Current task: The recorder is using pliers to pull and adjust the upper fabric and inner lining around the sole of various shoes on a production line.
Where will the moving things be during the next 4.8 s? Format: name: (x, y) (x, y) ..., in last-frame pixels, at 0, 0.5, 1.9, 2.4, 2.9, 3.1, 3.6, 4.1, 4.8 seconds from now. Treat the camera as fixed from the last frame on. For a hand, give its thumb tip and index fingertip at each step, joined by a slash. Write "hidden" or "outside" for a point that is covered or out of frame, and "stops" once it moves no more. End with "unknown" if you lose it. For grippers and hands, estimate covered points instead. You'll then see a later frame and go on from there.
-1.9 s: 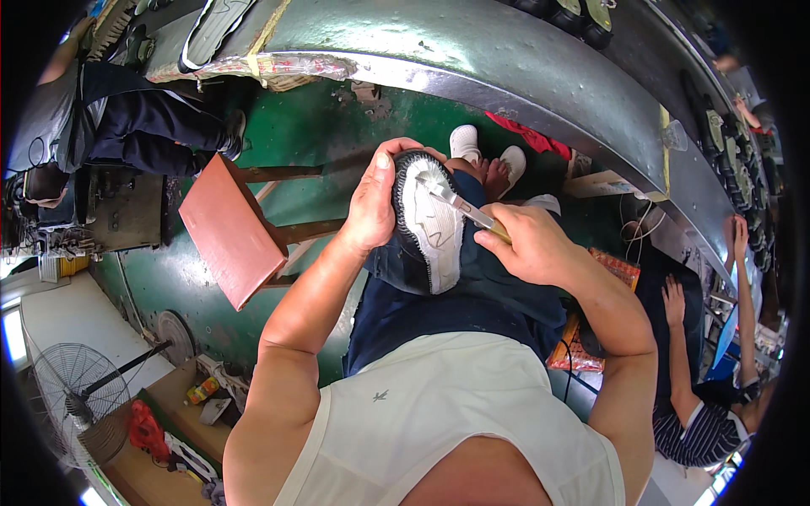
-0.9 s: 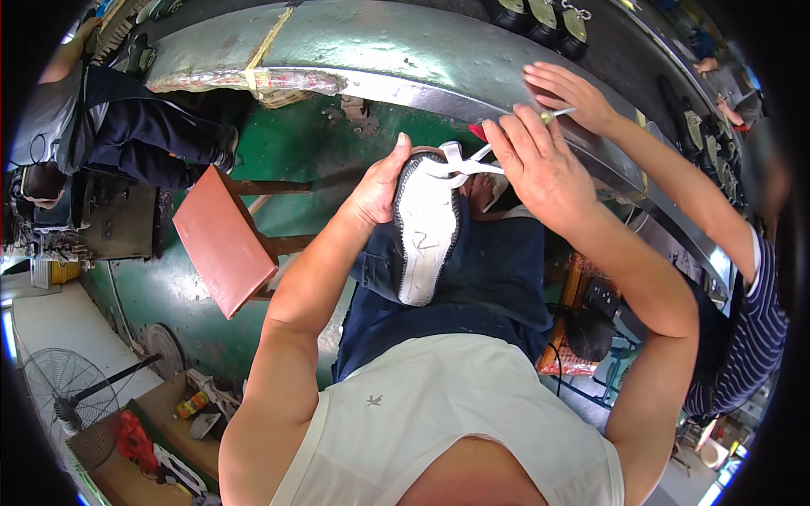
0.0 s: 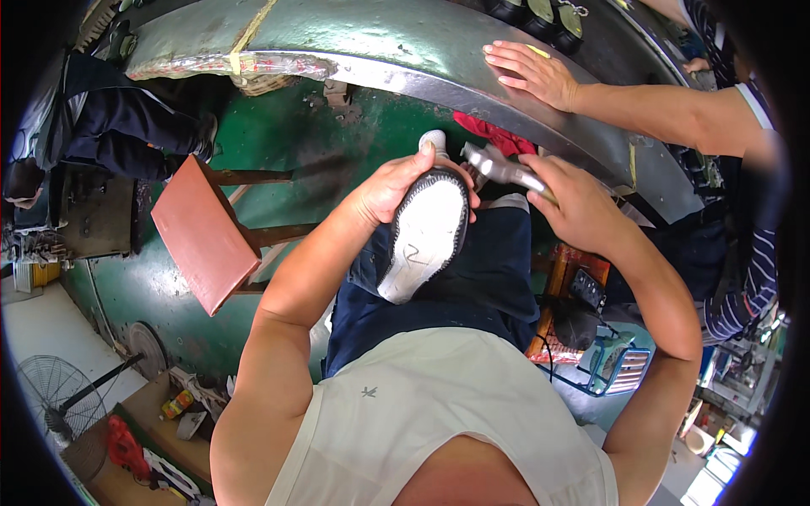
black shoe with white sole lining: (425, 235) (433, 228) (427, 227) (428, 223) (404, 215) stops
metal lasting pliers: (511, 175) (512, 168) (495, 170) (484, 175) (480, 181) (457, 168) (451, 168) (453, 167) (446, 174)
left hand: (426, 137)/(469, 187) (436, 136)/(470, 170) (421, 133)/(458, 164) (412, 141)/(454, 159) (364, 131)/(400, 135) (369, 132)/(405, 138) (375, 142)/(415, 151) (378, 136)/(410, 143) (371, 144)/(396, 143)
right hand: (537, 194)/(528, 161) (536, 164)/(534, 124) (524, 160)/(527, 144) (497, 191)/(505, 178) (483, 233)/(478, 207) (487, 182)/(479, 138) (454, 185)/(465, 179) (473, 180)/(481, 154) (474, 189)/(473, 152)

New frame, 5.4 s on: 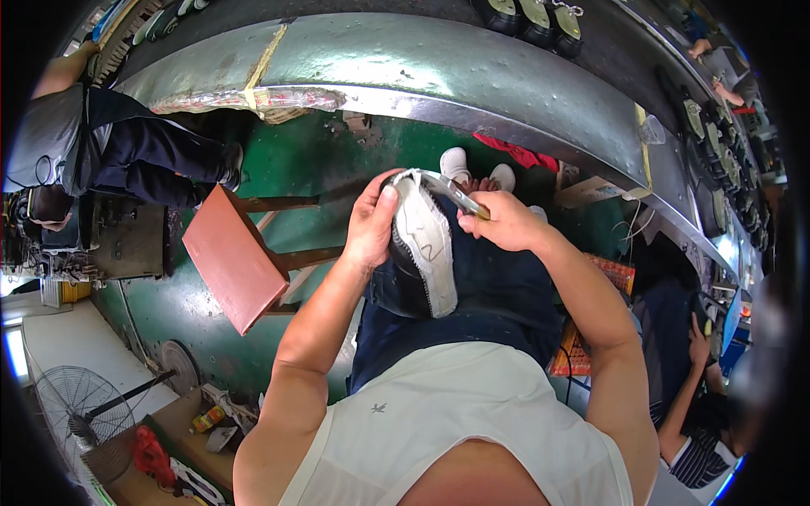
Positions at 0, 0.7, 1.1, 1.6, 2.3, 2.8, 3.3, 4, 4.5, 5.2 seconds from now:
metal lasting pliers: (458, 199) (446, 212) (473, 217) (454, 213) (443, 216) (454, 209) (453, 215) (448, 219) (440, 205) (457, 220)
left hand: (393, 188)/(406, 174) (393, 184)/(395, 176) (381, 186)/(384, 183) (395, 184)/(397, 181) (390, 189)/(396, 188) (395, 190)/(412, 173) (406, 190)/(406, 185) (411, 187)/(407, 189) (395, 184)/(399, 176) (417, 184)/(417, 181)
right hand: (462, 223)/(464, 219) (461, 228)/(468, 223) (474, 245)/(461, 233) (481, 227)/(484, 190) (441, 235)/(454, 232) (481, 226)/(481, 188) (456, 242)/(457, 239) (469, 236)/(474, 223) (444, 228)/(447, 220) (469, 235)/(475, 231)

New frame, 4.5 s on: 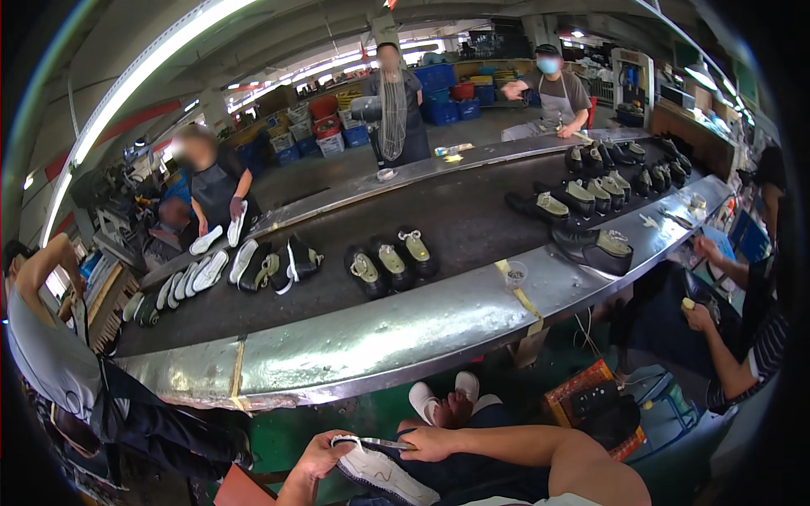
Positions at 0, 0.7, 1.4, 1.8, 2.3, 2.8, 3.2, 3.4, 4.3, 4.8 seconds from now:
black shoe with white sole lining: (380, 473) (395, 475) (394, 475) (394, 479) (385, 484) (389, 474) (403, 467) (404, 468) (387, 466) (391, 463)
metal lasting pliers: (392, 444) (406, 448) (444, 446) (408, 453) (409, 452) (425, 459) (413, 439) (421, 441) (400, 474) (398, 472)
left hand: (351, 444)/(353, 438) (365, 439)/(366, 436) (364, 438)/(364, 438) (368, 445)/(366, 445) (359, 455)/(357, 448) (360, 456)/(369, 431) (349, 416)/(385, 420) (354, 417)/(388, 422) (375, 438)/(382, 434) (382, 436)/(383, 437)
right hand: (401, 457)/(405, 450) (419, 454)/(425, 448) (455, 468)/(449, 458) (434, 458)/(423, 440) (420, 467)/(416, 461) (446, 472)/(431, 455) (437, 436)/(417, 419) (438, 443)/(428, 435) (404, 480)/(397, 487) (402, 480)/(409, 473)

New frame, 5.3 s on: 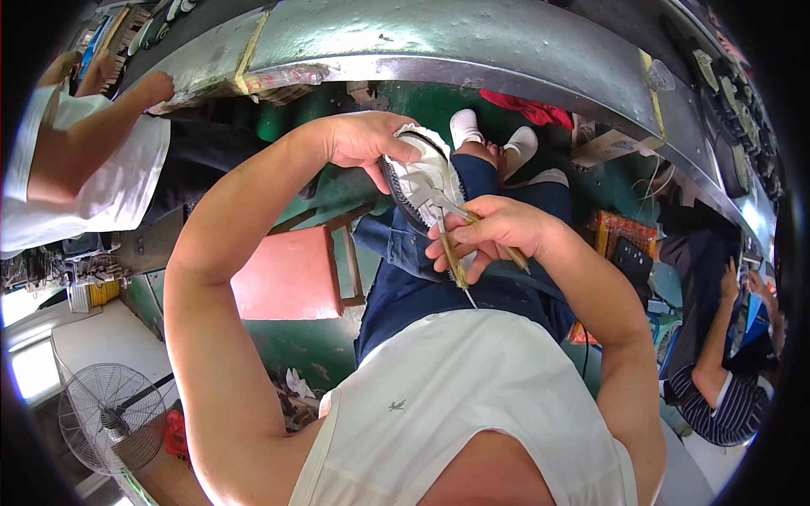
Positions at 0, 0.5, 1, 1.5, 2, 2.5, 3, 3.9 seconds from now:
black shoe with white sole lining: (424, 190) (419, 186) (423, 193) (423, 183) (427, 199) (427, 197) (445, 195) (450, 206)
metal lasting pliers: (449, 219) (418, 208) (451, 220) (425, 216) (448, 224) (429, 218) (496, 201) (490, 150)
left hand: (428, 158)/(431, 148) (420, 155)/(424, 148) (408, 172)/(430, 148) (425, 168)/(430, 149) (411, 178)/(429, 149) (424, 170)/(429, 150) (434, 162)/(421, 132) (426, 202)/(439, 150)
right hand: (453, 234)/(431, 236) (430, 227)/(438, 220) (454, 239)/(438, 245) (428, 237)/(443, 229) (461, 247)/(446, 250) (443, 242)/(451, 236) (488, 232)/(488, 222) (486, 185)/(473, 154)

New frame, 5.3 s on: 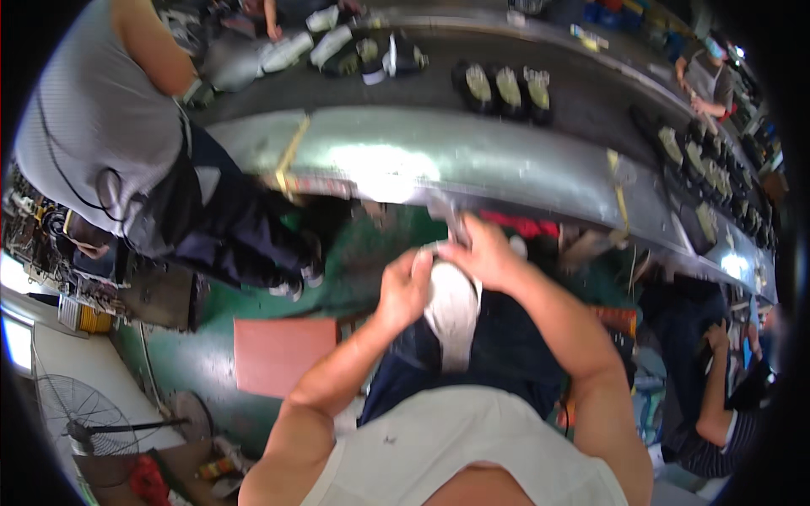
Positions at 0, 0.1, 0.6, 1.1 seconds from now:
black shoe with white sole lining: (451, 310) (444, 301) (429, 311) (431, 306)
metal lasting pliers: (454, 226) (450, 216) (452, 282) (456, 272)
left hand: (427, 256)/(434, 256) (415, 245)/(416, 239) (416, 278)/(408, 261) (408, 321)/(421, 270)
right hand: (440, 250)/(450, 229) (436, 240)/(450, 225) (445, 303)/(459, 290) (452, 299)/(466, 280)

